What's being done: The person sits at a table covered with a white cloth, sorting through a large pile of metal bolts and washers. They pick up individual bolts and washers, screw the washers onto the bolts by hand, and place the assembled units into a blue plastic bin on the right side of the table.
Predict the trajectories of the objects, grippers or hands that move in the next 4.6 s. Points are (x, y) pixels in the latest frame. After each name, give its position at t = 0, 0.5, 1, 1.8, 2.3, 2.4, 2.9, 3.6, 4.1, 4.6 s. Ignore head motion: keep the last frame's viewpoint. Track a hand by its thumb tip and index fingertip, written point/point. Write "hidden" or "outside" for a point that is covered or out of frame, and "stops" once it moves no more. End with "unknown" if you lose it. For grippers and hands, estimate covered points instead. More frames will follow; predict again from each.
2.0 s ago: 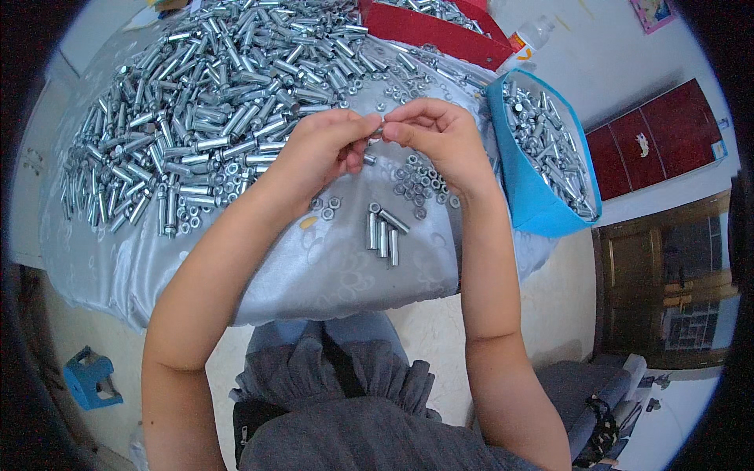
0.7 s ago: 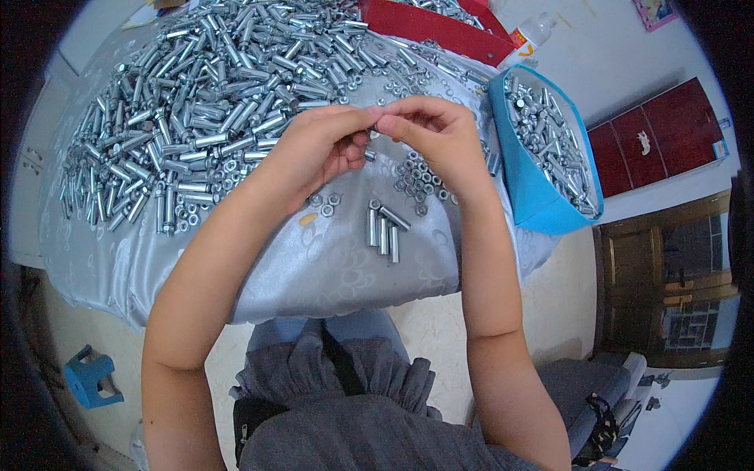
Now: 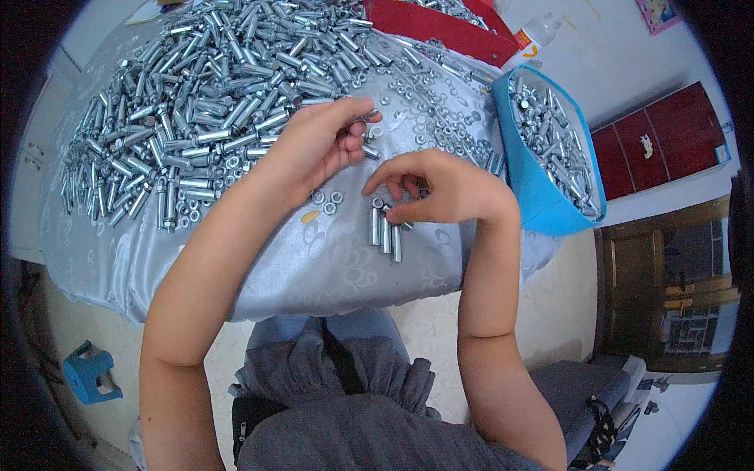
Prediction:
steel expansion bolt with sleeve: (357, 119) (359, 124) (356, 118) (361, 122) (359, 118) (354, 118) (363, 130) (360, 130) (363, 133) (367, 135)
steel hex nut: (377, 203) (372, 206) (377, 184) (380, 113) (375, 108) (374, 109) (381, 129) (377, 127) (378, 131) (382, 133)
steel sleeve tube: (397, 217) (405, 211) (413, 206) (404, 203) stops
left hand: (369, 101)/(377, 118) (373, 107)/(381, 123) (366, 102)/(374, 120) (368, 104)/(372, 123) (363, 95)/(368, 121) (356, 90)/(365, 120) (362, 99)/(350, 135) (359, 98)/(349, 138) (363, 102)/(346, 143) (365, 107)/(351, 141)
right hand: (397, 219)/(378, 196) (386, 215)/(380, 196) (386, 187)/(387, 173) (384, 125)/(384, 103) (382, 118)/(375, 100) (381, 118)/(375, 101) (386, 130)/(391, 122) (383, 138)/(394, 116) (381, 147)/(389, 125) (379, 143)/(392, 130)

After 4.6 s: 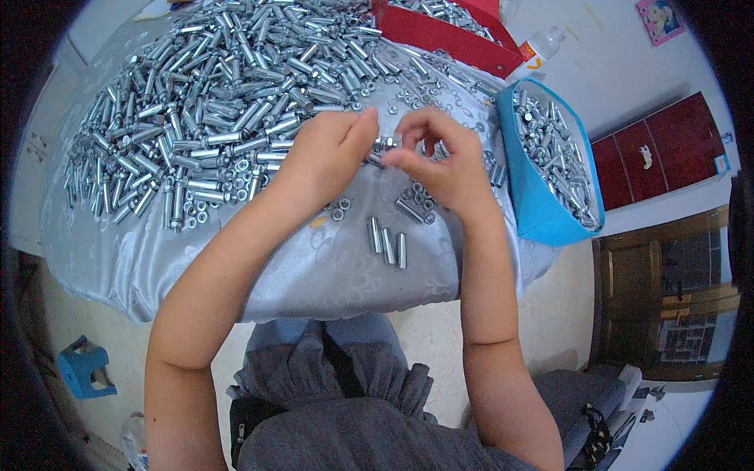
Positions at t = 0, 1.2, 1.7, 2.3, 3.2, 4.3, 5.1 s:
steel expansion bolt with sleeve: (375, 144) (370, 143) (333, 64) hidden hidden hidden hidden
steel sleeve tube: hidden hidden hidden hidden (387, 66) (441, 69) (381, 95)
left hand: (373, 117)/(358, 149) (381, 114)/(370, 139) (350, 69)/(329, 55) (218, 70)/(227, 58) (229, 81)/(232, 64) (226, 90)/(212, 78) (330, 66)/(333, 48)
right hand: (386, 152)/(399, 140) (389, 137)/(386, 157) (466, 89)/(444, 113) (462, 98)/(458, 99) (386, 74)/(390, 64) (450, 78)/(440, 79) (376, 104)/(372, 95)

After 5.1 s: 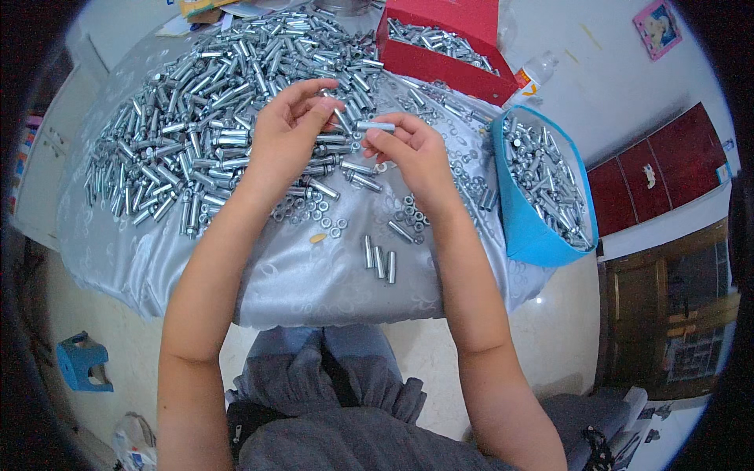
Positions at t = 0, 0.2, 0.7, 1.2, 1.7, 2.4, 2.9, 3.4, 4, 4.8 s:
steel threaded bolt: (336, 112) (337, 113) (334, 111) (352, 121) (339, 132) (334, 129) (338, 130) (341, 130) (344, 142) (349, 146)
steel sleeve tube: (376, 126) (374, 128) (363, 136) (367, 129) (366, 126) (328, 130) (326, 132) (330, 133) (337, 144) hidden
flat steel washer: hidden hidden hidden (379, 167) (379, 167) (379, 167) (379, 170) (372, 177) (365, 145) (368, 148)
left hand: (331, 100)/(334, 84) (329, 101)/(333, 85) (324, 97)/(324, 83) (355, 120)/(361, 110) (352, 119)/(353, 127) (350, 112)/(350, 140) (360, 122)/(357, 135) (359, 123)/(360, 131) (366, 139)/(366, 148) (363, 138)/(361, 151)
right hand: (371, 135)/(368, 126) (370, 135)/(368, 128) (363, 143)/(363, 137) (368, 136)/(366, 131) (378, 126)/(375, 119) (398, 152)/(402, 146) (386, 173)/(390, 168) (385, 189)/(383, 173) (377, 151)/(376, 137) (370, 158)/(374, 147)

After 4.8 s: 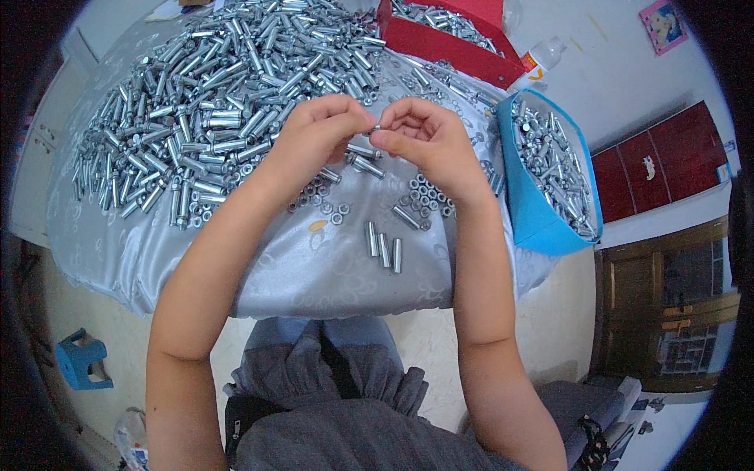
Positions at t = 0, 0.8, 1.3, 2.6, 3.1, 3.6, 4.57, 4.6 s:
steel threaded bolt: (352, 125) (348, 132) (352, 128) (361, 130) (365, 136) (360, 132) (354, 130) (354, 129)
small steel washer: hidden hidden hidden (400, 145) (384, 141) (380, 133) hidden hidden
left hand: (368, 116)/(366, 131) (357, 128)/(357, 143) (368, 109)/(368, 134) (379, 123)/(375, 146) (379, 129)/(377, 144) (375, 125)/(375, 136) stops
right hand: (375, 139)/(379, 127) (374, 149)/(378, 136) (374, 133)/(376, 120) (405, 148)/(409, 140) (391, 145)/(391, 137) (386, 140)/(385, 130) (423, 153)/(436, 151) (424, 156)/(437, 154)

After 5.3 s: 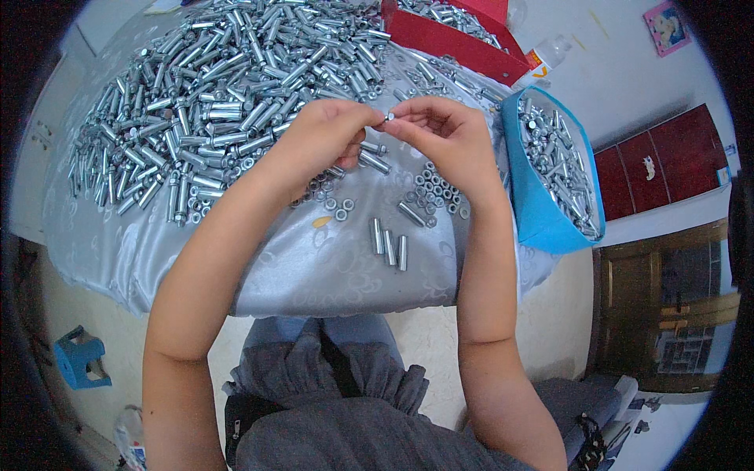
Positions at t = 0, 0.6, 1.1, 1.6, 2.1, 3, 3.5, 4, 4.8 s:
steel threaded bolt: (368, 120) (367, 116) (368, 116) (367, 119) (368, 123) (370, 116) (399, 167) hidden hidden
steel sleeve tube: hidden (360, 116) (361, 116) (361, 119) (362, 122) (367, 117) (389, 166) hidden hidden
steel hex nut: (390, 117) (383, 113) (381, 116) (381, 121) (380, 123) (386, 115) (423, 171) hidden hidden
left hand: (378, 117)/(374, 137) (370, 98)/(367, 120) (364, 94)/(362, 113) (365, 100)/(366, 115) (369, 100)/(369, 114) (373, 93)/(375, 108) (408, 178)/(405, 170) (290, 31)/(243, 23) (232, 77)/(224, 66)
right hand: (392, 128)/(394, 116) (384, 125)/(385, 108) (388, 128)/(392, 110) (386, 130)/(392, 115) (383, 142)/(388, 119) (381, 129)/(389, 118) (446, 86)/(436, 89) (442, 86)/(441, 92) (400, 124)/(403, 110)

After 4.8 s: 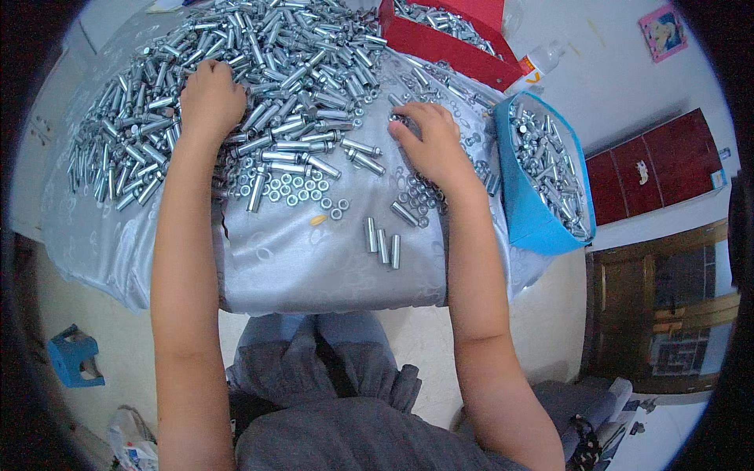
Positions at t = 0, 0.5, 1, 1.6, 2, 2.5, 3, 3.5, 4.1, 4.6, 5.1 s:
steel threaded bolt: hidden hidden (245, 71) (341, 93) (344, 100) (346, 86) (350, 89) (349, 88) (361, 111) (367, 118) (356, 108)
steel sleeve tube: (397, 105) (396, 105) (405, 121) (395, 106) (389, 107) (381, 108) (382, 108) (386, 115) (385, 109) (377, 118) (346, 112)
left hand: (233, 78)/(226, 66) (240, 83)/(252, 68) (241, 69)/(244, 68) (341, 96)/(355, 79) (337, 103)/(352, 94) (343, 86)/(349, 75) (347, 87)/(350, 71) (347, 80)/(351, 68) (368, 112)/(369, 113) (383, 110)/(377, 140) (368, 100)/(368, 122)
right hand: (396, 128)/(399, 114) (393, 130)/(397, 117) (397, 134)/(399, 124) (391, 117)/(401, 109) (389, 119)/(396, 105) (388, 117)/(387, 113) (389, 119)/(386, 114) (386, 120)/(385, 116) (389, 116)/(389, 112) (386, 119)/(384, 118) (430, 114)/(432, 113)

